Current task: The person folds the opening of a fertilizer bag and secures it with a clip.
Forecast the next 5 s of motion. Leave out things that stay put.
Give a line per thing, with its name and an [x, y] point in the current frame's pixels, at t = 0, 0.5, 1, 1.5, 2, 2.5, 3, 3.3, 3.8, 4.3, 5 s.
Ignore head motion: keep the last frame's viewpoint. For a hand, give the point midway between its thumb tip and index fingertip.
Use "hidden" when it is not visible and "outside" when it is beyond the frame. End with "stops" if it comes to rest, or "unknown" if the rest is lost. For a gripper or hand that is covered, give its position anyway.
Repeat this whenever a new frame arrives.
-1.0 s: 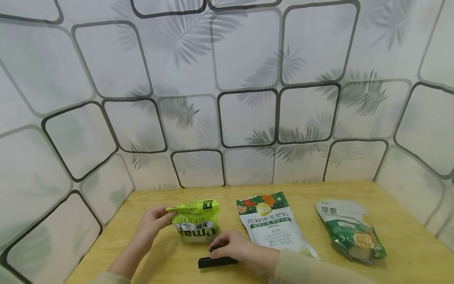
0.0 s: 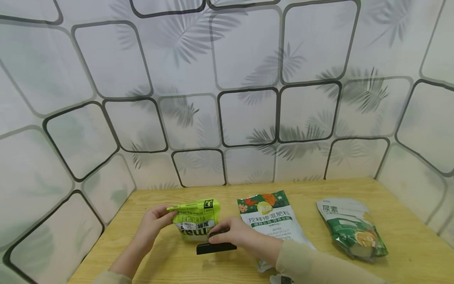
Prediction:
black bag clip: [216, 246] [216, 242] [214, 237] [213, 230] [213, 227] [213, 214] [212, 206] [210, 204] [207, 203] stops
right hand: [209, 237] [209, 233] [208, 228] [206, 222] [206, 217] [207, 204] [206, 197] [204, 194] [203, 194] stops

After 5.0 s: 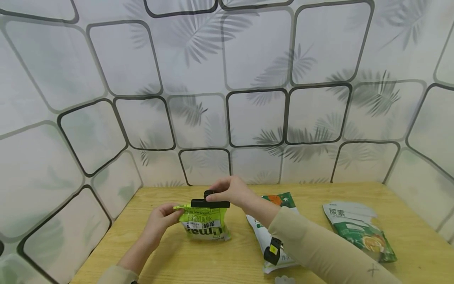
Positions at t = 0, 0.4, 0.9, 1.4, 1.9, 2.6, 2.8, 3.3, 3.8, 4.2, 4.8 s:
black bag clip: [211, 203] [212, 205] [210, 205] [208, 203] [209, 203] [206, 202] [206, 203] [203, 202] stops
right hand: [207, 195] [210, 198] [208, 200] [205, 197] [206, 198] [204, 199] [203, 200] [200, 201] [198, 204] stops

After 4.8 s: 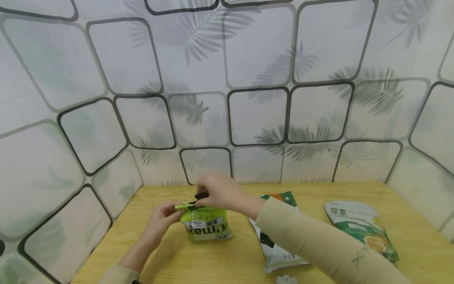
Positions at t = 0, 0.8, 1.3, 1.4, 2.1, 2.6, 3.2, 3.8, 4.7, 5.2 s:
right hand: [198, 203] [197, 203] [198, 201] [198, 203] [198, 201] [199, 204] [199, 205] [200, 206] [201, 206] [208, 207]

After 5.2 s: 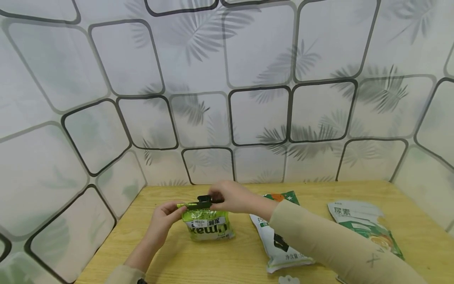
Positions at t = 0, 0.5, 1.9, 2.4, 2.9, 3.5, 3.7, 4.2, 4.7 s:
right hand: [209, 207] [214, 208] [222, 210] [223, 208] [222, 207] [222, 206] [223, 206] [220, 208] [218, 209]

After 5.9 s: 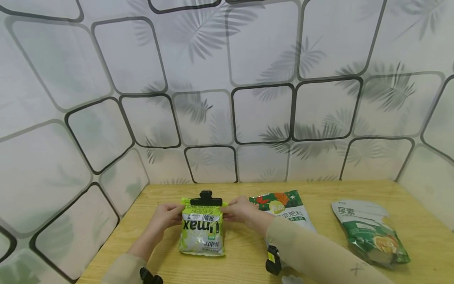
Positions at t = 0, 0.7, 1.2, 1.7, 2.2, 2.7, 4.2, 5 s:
black bag clip: [206, 200] [207, 201] [208, 202] [209, 202] [210, 202] [210, 202] [216, 200] [216, 200]
left hand: [186, 208] [185, 210] [187, 211] [188, 211] [189, 210] [189, 209] [184, 206] [198, 197]
right hand: [222, 210] [223, 213] [221, 217] [221, 216] [221, 215] [222, 215] [243, 199] [254, 194]

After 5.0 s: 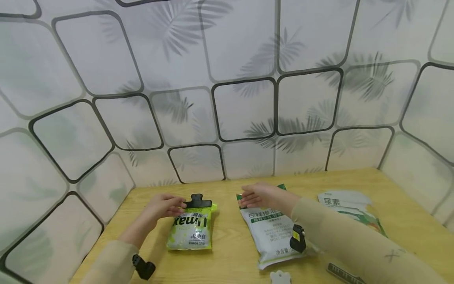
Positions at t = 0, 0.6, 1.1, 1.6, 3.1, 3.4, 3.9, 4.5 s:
left hand: [184, 199] [201, 197] [215, 197] [228, 199] [242, 212] [243, 210] [237, 208] [247, 218]
right hand: [241, 192] [250, 191] [259, 190] [270, 190] [293, 197] [294, 201] [294, 204] [293, 205]

